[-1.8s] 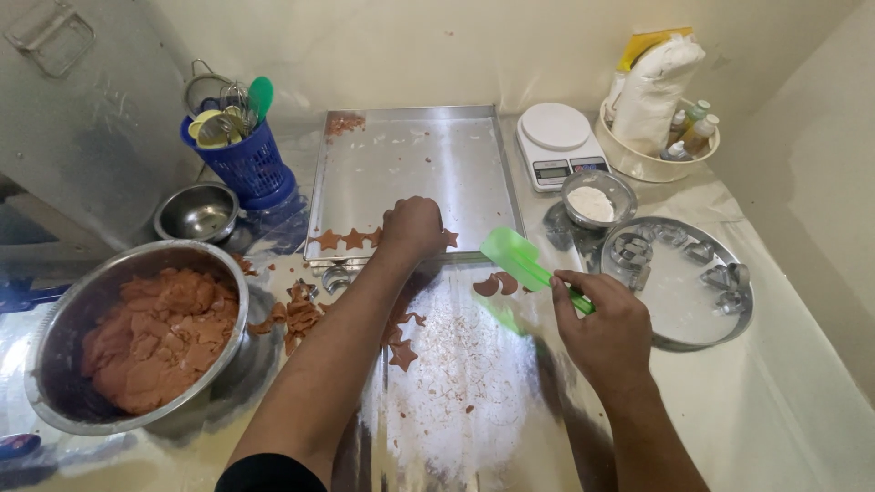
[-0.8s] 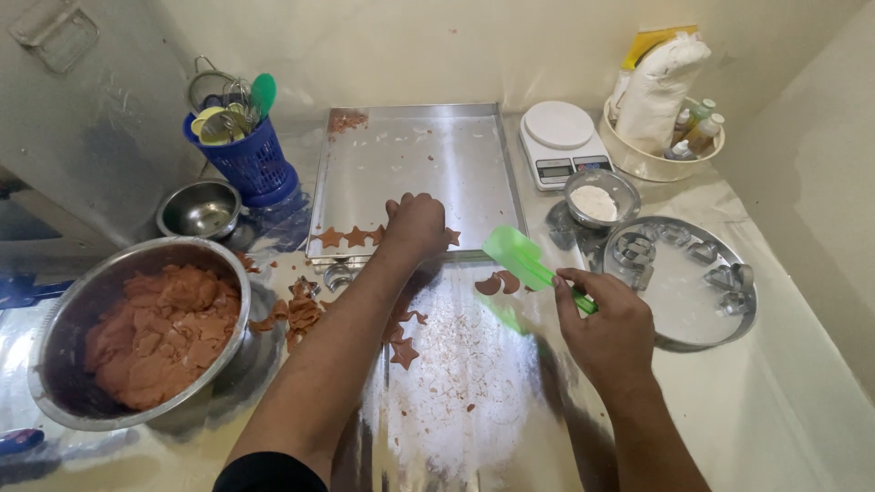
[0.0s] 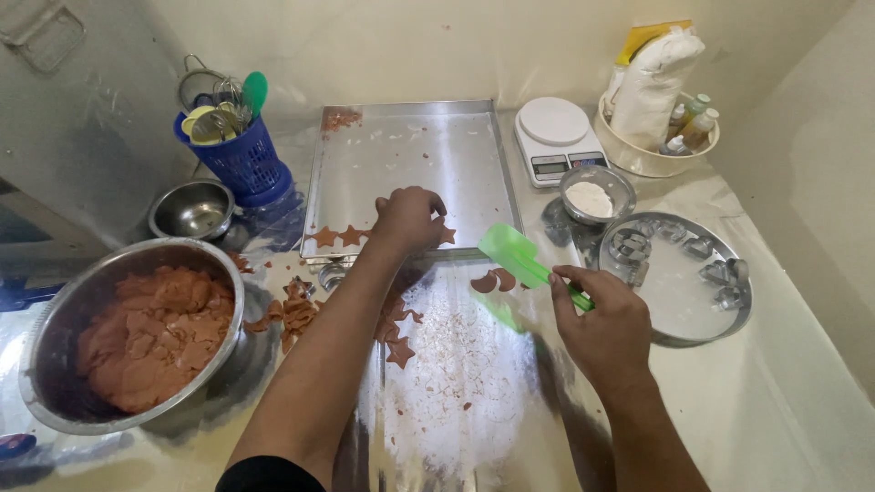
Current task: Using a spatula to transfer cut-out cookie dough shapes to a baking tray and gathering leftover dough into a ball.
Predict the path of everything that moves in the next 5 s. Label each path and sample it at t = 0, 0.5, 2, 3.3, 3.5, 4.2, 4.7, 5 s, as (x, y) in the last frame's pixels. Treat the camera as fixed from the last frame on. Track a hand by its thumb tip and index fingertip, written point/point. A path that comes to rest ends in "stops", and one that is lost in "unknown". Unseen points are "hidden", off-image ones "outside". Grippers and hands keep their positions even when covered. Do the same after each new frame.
green spatula: (525, 264) (513, 295) (422, 312) (437, 366) (437, 358) (439, 348) (462, 322) (469, 314)
star-shaped dough cutout: (399, 353) (399, 353) (399, 353) (397, 349) (397, 347) (399, 341) (423, 250) (466, 233)
left hand: (438, 221)/(442, 213) (411, 238)/(421, 228) (372, 294)/(361, 285) (378, 364)/(387, 357) (381, 366)/(388, 357) (396, 352)/(396, 334) (427, 257)/(430, 244) (465, 233)/(468, 225)
right hand: (556, 277)/(558, 269) (549, 301)/(549, 295) (457, 325)/(459, 320) (465, 366)/(466, 359) (467, 355)/(465, 348) (474, 342)/(471, 341) (492, 325)/(493, 315) (498, 319)/(502, 312)

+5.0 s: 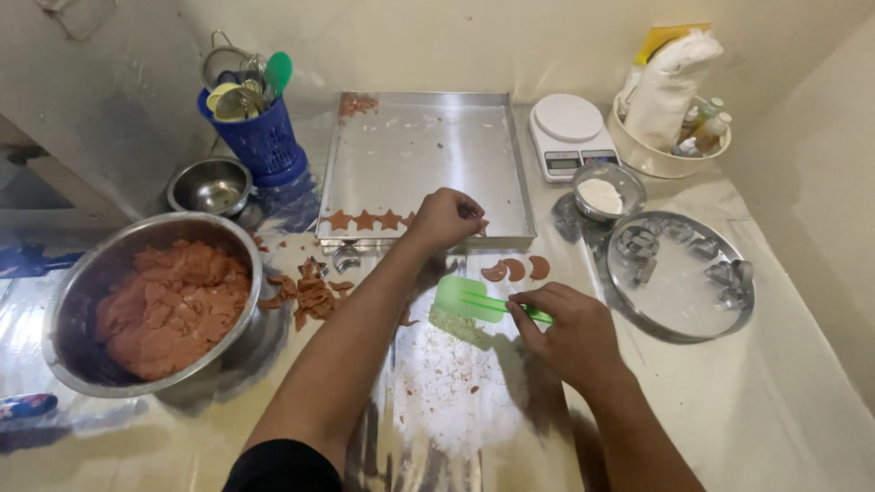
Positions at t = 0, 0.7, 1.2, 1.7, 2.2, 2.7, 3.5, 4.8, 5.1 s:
green spatula: (483, 302) (481, 304) (489, 312) (448, 325) (459, 310) (444, 322) (436, 330) (432, 320) (433, 320)
star-shaped dough cutout: (397, 313) (397, 313) (397, 313) hidden hidden hidden (389, 310) (386, 307) (377, 295)
thin dough scrap: (410, 323) (410, 323) (410, 323) (408, 323) (406, 311) (390, 330) hidden hidden hidden
left hand: (479, 224)/(482, 216) (478, 214)/(481, 201) (401, 270)/(408, 262) (396, 332)/(398, 327) (401, 316)/(401, 311) (382, 343)/(389, 323) (378, 317)/(377, 308) (386, 310)/(383, 300) (385, 299)/(378, 291)
right hand: (512, 307)/(515, 301) (511, 310)/(513, 299) (518, 314)/(519, 309) (477, 325)/(477, 319) (487, 315)/(488, 307) (474, 325)/(471, 316) (467, 330)/(466, 325) (456, 325)/(458, 317) (461, 324)/(464, 317)

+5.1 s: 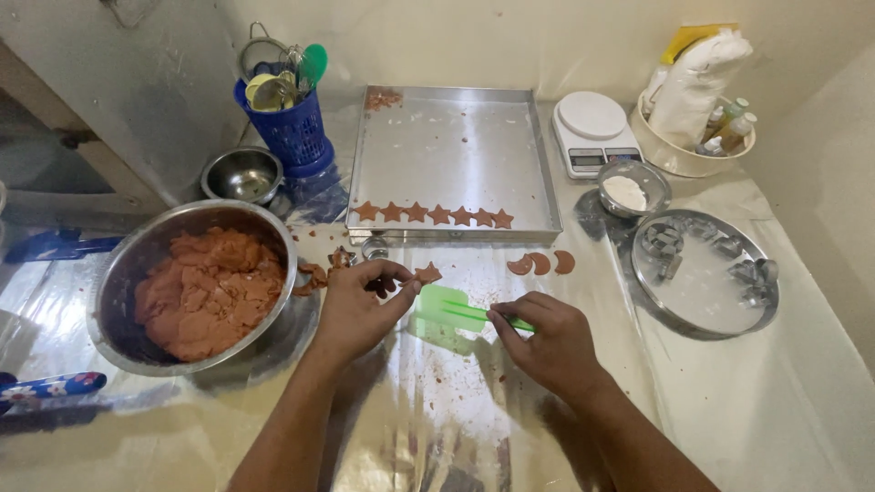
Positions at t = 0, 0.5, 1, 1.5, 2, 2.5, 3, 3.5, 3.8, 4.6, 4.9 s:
green spatula: (465, 310) (479, 325) (484, 327) (484, 327) (484, 327) (484, 328) (484, 329) (483, 330) (483, 330) (482, 292) (474, 288)
star-shaped dough cutout: (412, 284) (505, 207) (529, 219) (524, 223) stops
left hand: (419, 288)/(411, 281) (505, 205)/(508, 203) (532, 221)/(529, 217) (524, 220)/(522, 222) (527, 224)/(528, 221) (527, 220)/(526, 225) (524, 224)/(528, 225) (523, 210)/(525, 209) (531, 203)/(530, 208) (408, 285)/(409, 271) (423, 286)/(423, 272)
right hand: (492, 315)/(495, 308) (503, 327)/(502, 325) (507, 327)/(506, 327) (507, 328)/(508, 329) (508, 329)/(507, 329) (508, 329)/(507, 330) (507, 330)/(506, 331) (507, 331)/(506, 331) (507, 331)/(506, 332) (512, 296)/(511, 291) (502, 292)/(505, 288)

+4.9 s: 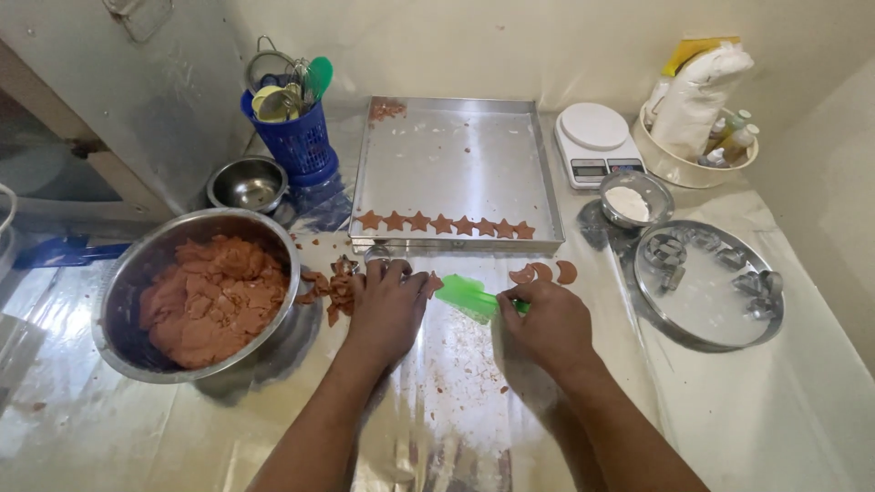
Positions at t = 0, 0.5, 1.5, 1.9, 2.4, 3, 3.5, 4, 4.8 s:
green spatula: (477, 297) (480, 286) (487, 292) (474, 303) (467, 294) (469, 295) (468, 322) (484, 335) (477, 337)
star-shaped dough cutout: (432, 284) (432, 284) (432, 284) (429, 283) (419, 275) (425, 280) (479, 229) (548, 227) (551, 228)
left hand: (426, 293)/(426, 280) (433, 296)/(436, 282) (372, 282)/(370, 274) (423, 303)/(431, 290) (429, 284)/(418, 263) (427, 287)/(416, 283) (486, 243)/(480, 217) (547, 228)/(547, 220) (546, 227)/(551, 227)
right hand: (505, 301)/(507, 296) (504, 288)/(507, 285) (511, 294)/(518, 293) (501, 305)/(504, 305) (489, 297)/(491, 294) (495, 301)/(496, 296) (495, 323)/(494, 316) (497, 333)/(496, 327) (488, 332)/(491, 334)

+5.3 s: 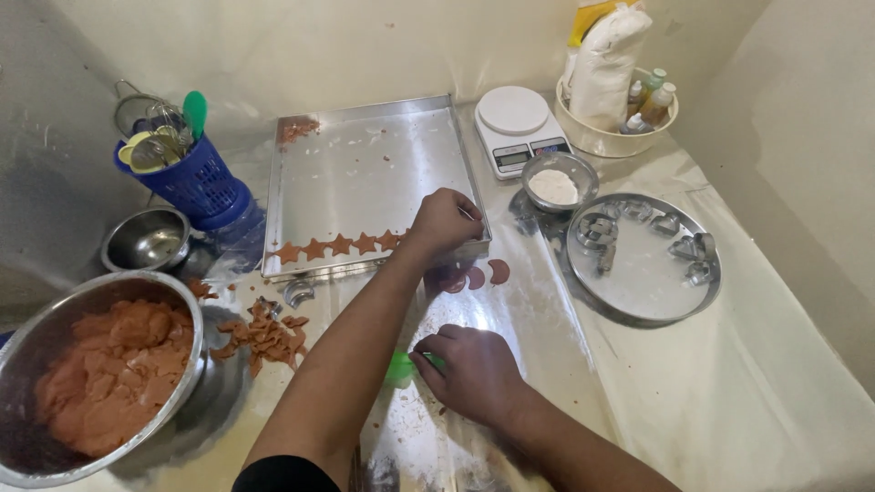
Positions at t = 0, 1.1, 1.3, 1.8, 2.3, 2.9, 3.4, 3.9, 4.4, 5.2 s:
green spatula: (406, 364) (405, 366) (406, 366) (409, 358) (441, 296) (433, 306) (490, 256) (486, 260) (484, 261) (470, 268)
pile of dough scraps: (267, 338) (267, 338) (267, 338) (267, 338) (267, 338) (267, 338) (267, 338) (267, 338) (241, 351) (69, 407)
left hand: (476, 230)/(479, 224) (468, 225)/(472, 213) (467, 232)/(469, 216) (461, 216)/(464, 206) (240, 286)/(252, 263) (207, 331)/(218, 295) (290, 339)/(298, 311) (337, 370)/(338, 320) (297, 334)/(248, 294) (271, 296)/(260, 292)
right hand: (415, 355)/(423, 356) (414, 356)/(421, 359) (413, 357)/(422, 358) (420, 352)/(425, 348) (458, 311)/(455, 297) (459, 322)/(457, 308) (512, 286)/(515, 270) (505, 286)/(510, 272) (504, 286)/(509, 270) (491, 293)/(493, 276)

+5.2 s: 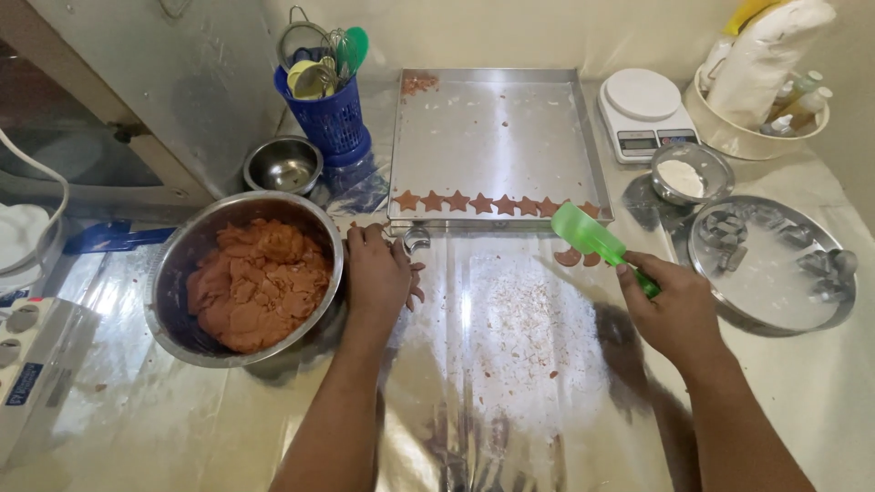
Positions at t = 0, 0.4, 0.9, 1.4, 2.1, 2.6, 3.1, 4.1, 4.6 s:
green spatula: (600, 243) (591, 248) (587, 250) (583, 256) (575, 259) (574, 261) (571, 261) (637, 222) (649, 215)
metal star cookie cutter: hidden (395, 250) (469, 265) (490, 269) stops
pile of dough scraps: (409, 284) (409, 284) (409, 284) (398, 280) (389, 274) (385, 272) stops
lump of brown dough: hidden hidden hidden hidden hidden hidden hidden (262, 238) (277, 216)
left hand: (396, 240)/(383, 234) (403, 244)/(391, 216) (471, 280)/(477, 243) (427, 270)/(392, 244) (422, 273)/(399, 257) (408, 264)/(389, 241) (411, 262)/(383, 225) (301, 254)/(284, 221) (282, 227)/(264, 200)
right hand: (623, 271)/(622, 256) (611, 274)/(613, 261) (610, 274)/(610, 261) (606, 279)/(605, 267) (598, 284)/(597, 270) (599, 285)/(597, 270) (597, 286)/(595, 271) (662, 254)/(655, 233) (667, 263)/(666, 228)

